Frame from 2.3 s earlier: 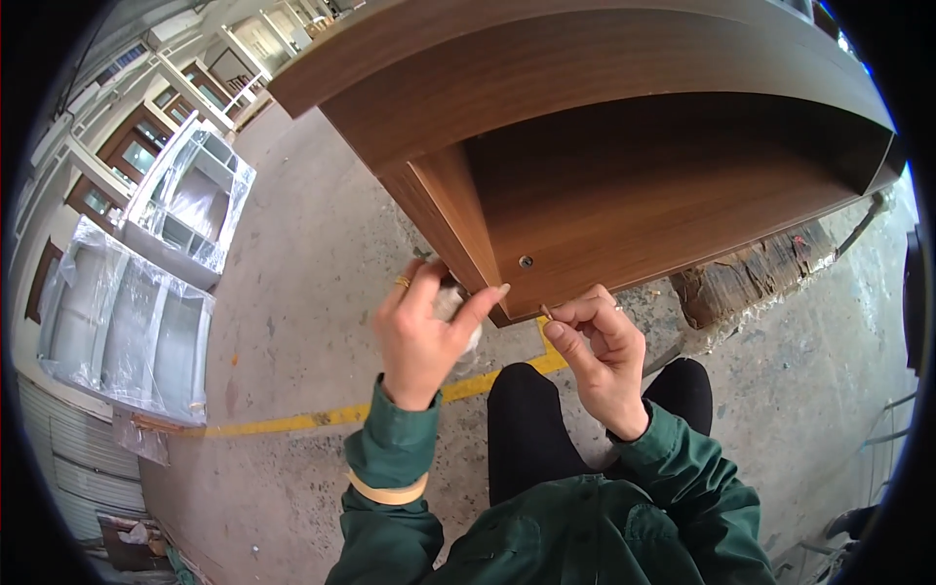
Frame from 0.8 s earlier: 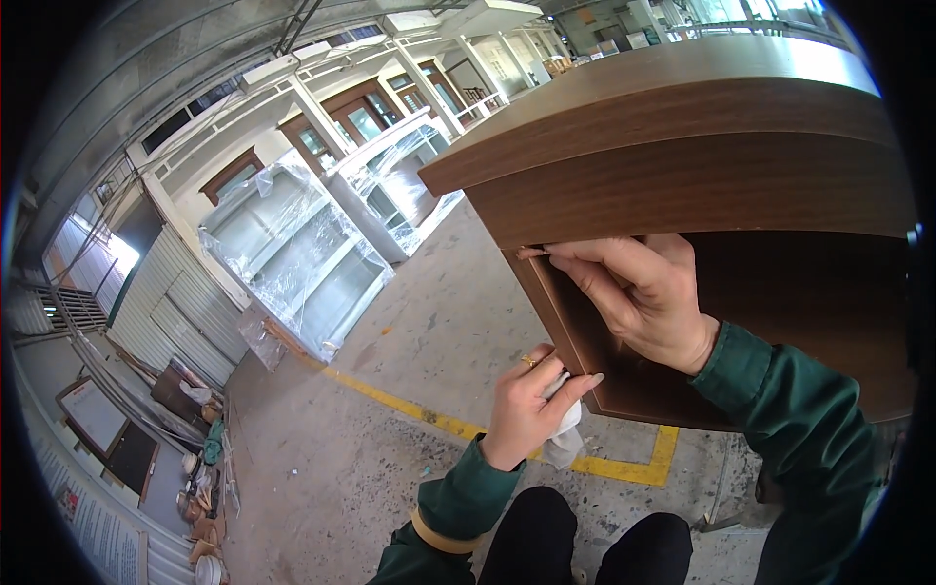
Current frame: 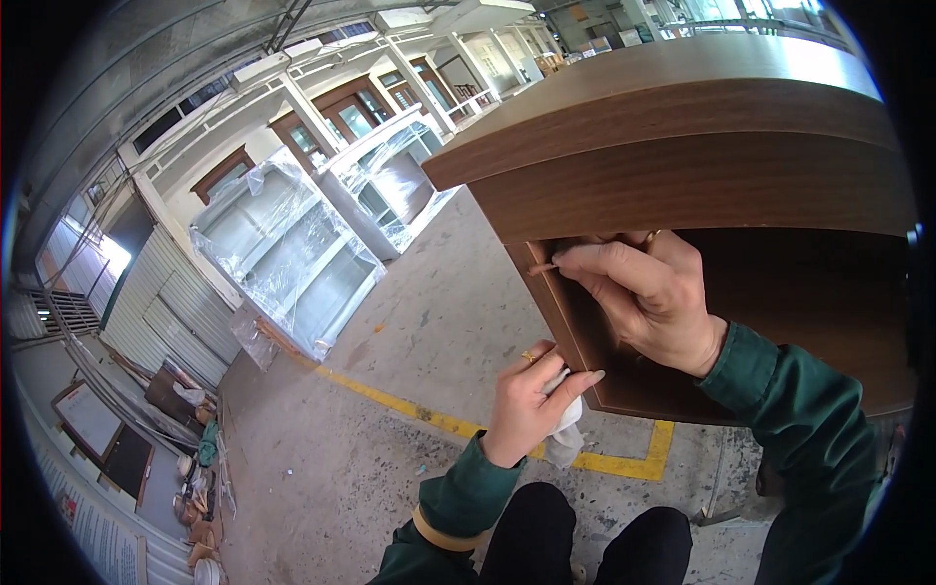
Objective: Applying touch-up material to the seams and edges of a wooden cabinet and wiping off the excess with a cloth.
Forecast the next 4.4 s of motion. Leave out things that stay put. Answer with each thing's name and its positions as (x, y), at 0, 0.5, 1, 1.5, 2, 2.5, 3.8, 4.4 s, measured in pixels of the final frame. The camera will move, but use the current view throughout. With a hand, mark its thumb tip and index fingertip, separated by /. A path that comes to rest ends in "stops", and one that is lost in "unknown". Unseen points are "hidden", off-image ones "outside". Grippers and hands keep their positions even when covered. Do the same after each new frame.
small brown touch-up stick: (543, 268) (536, 245) (546, 267) (545, 273) (560, 292) (559, 302) (584, 377) (581, 344)
white cloth: (565, 424) (564, 425) (566, 426) (566, 425) (565, 427) (562, 428) (509, 499) (511, 490)
left hand: (593, 376)/(584, 356) (593, 376)/(584, 356) (594, 376)/(585, 356) (593, 377)/(585, 358) (592, 377)/(583, 361) (591, 379)/(583, 357) (528, 465)/(522, 439) (529, 459)/(523, 434)
right hand: (573, 270)/(565, 255) (565, 257)/(560, 244) (577, 271)/(569, 258) (579, 282)/(572, 269) (589, 297)/(581, 285) (588, 303)/(580, 296) (609, 371)/(600, 367) (605, 345)/(597, 341)

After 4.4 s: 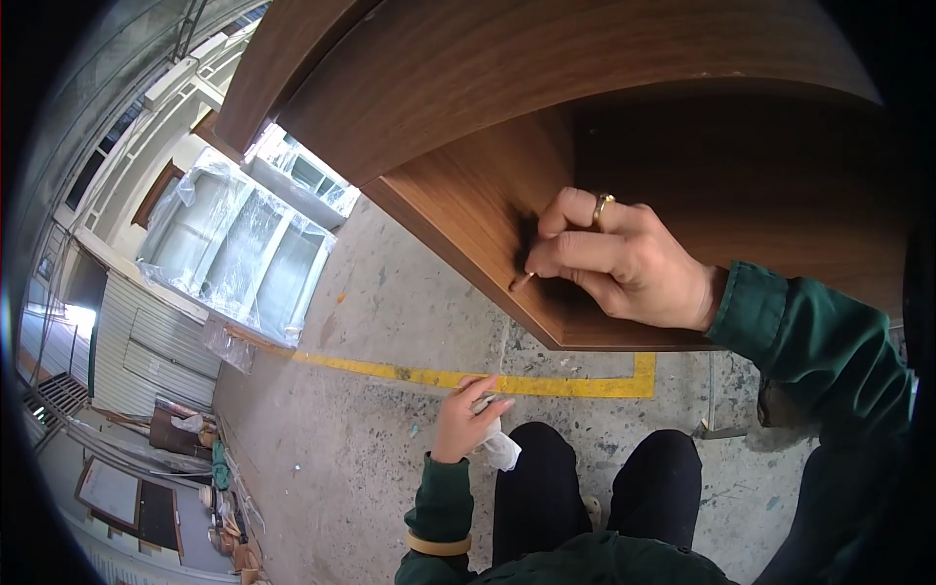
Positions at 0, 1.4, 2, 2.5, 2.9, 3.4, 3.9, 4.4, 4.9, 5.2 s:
small brown touch-up stick: (521, 281) (541, 328) (549, 326) (551, 320) (552, 325) (559, 331) (546, 326) (562, 338) stops
right hand: (551, 276)/(540, 274) (566, 326)/(554, 316) (569, 335)/(574, 317) (575, 320)/(572, 310) (576, 325)/(578, 314) (585, 333)/(582, 322) (581, 324)/(574, 319) (588, 335)/(579, 330) (588, 339)/(583, 332) (594, 345)/(579, 338)

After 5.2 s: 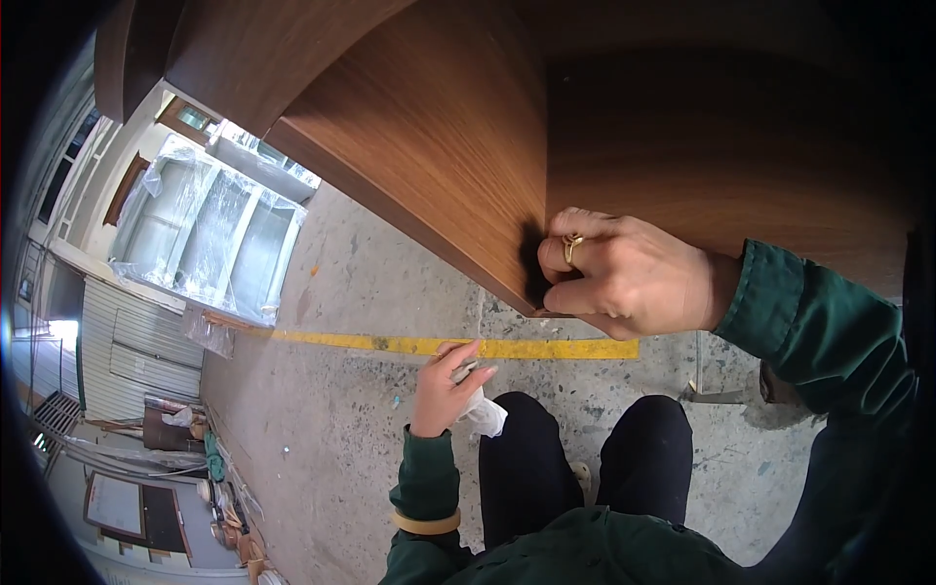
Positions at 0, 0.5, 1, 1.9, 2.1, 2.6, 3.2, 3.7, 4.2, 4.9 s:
small brown touch-up stick: (541, 310) (538, 302) (546, 272) (556, 322) (554, 319) (556, 320) (558, 319) (575, 319) (572, 318) (567, 311)
white cloth: (483, 411) (482, 394) (481, 374) (536, 341) stops
right hand: (576, 310)/(558, 303) (583, 301)/(559, 297) (579, 269)/(574, 266) (569, 347)/(566, 340) (568, 347)/(562, 339) (568, 351)/(563, 343) (563, 353)/(566, 338) (576, 346)/(580, 340) (575, 341)/(576, 349) (565, 336)/(567, 341)

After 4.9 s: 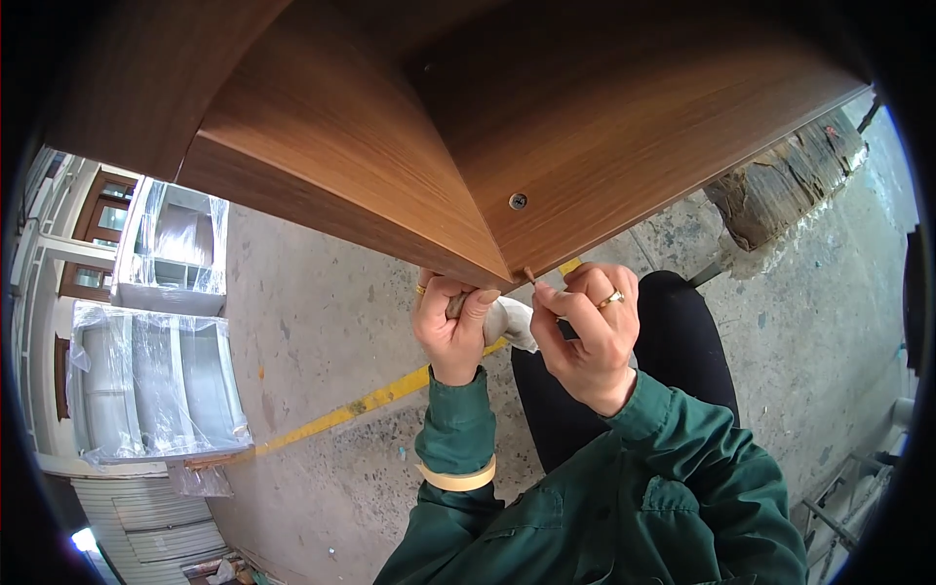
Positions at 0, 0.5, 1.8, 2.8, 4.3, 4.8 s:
small brown touch-up stick: (529, 276) (529, 285) (596, 245) (653, 214) (726, 175) (712, 183)
left hand: (495, 287)/(470, 288) (493, 286)/(469, 289) (484, 289)/(463, 288) (482, 288)/(463, 286) (472, 289)/(457, 287) (471, 289)/(456, 288)
right hand: (538, 300)/(545, 302) (542, 312)/(547, 307) (603, 265)/(610, 262) (645, 236)/(656, 236) (726, 199)/(738, 192) (713, 204)/(719, 203)

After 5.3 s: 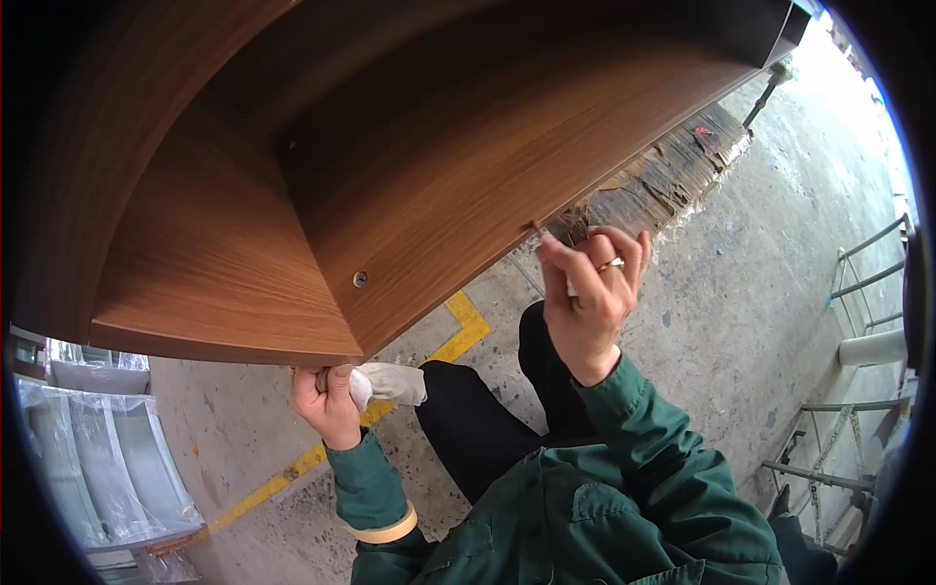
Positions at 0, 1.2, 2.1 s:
small brown touch-up stick: (540, 230) (562, 211) (612, 180)
right hand: (548, 250)/(549, 249) (571, 228)/(574, 230) (624, 201)/(627, 192)

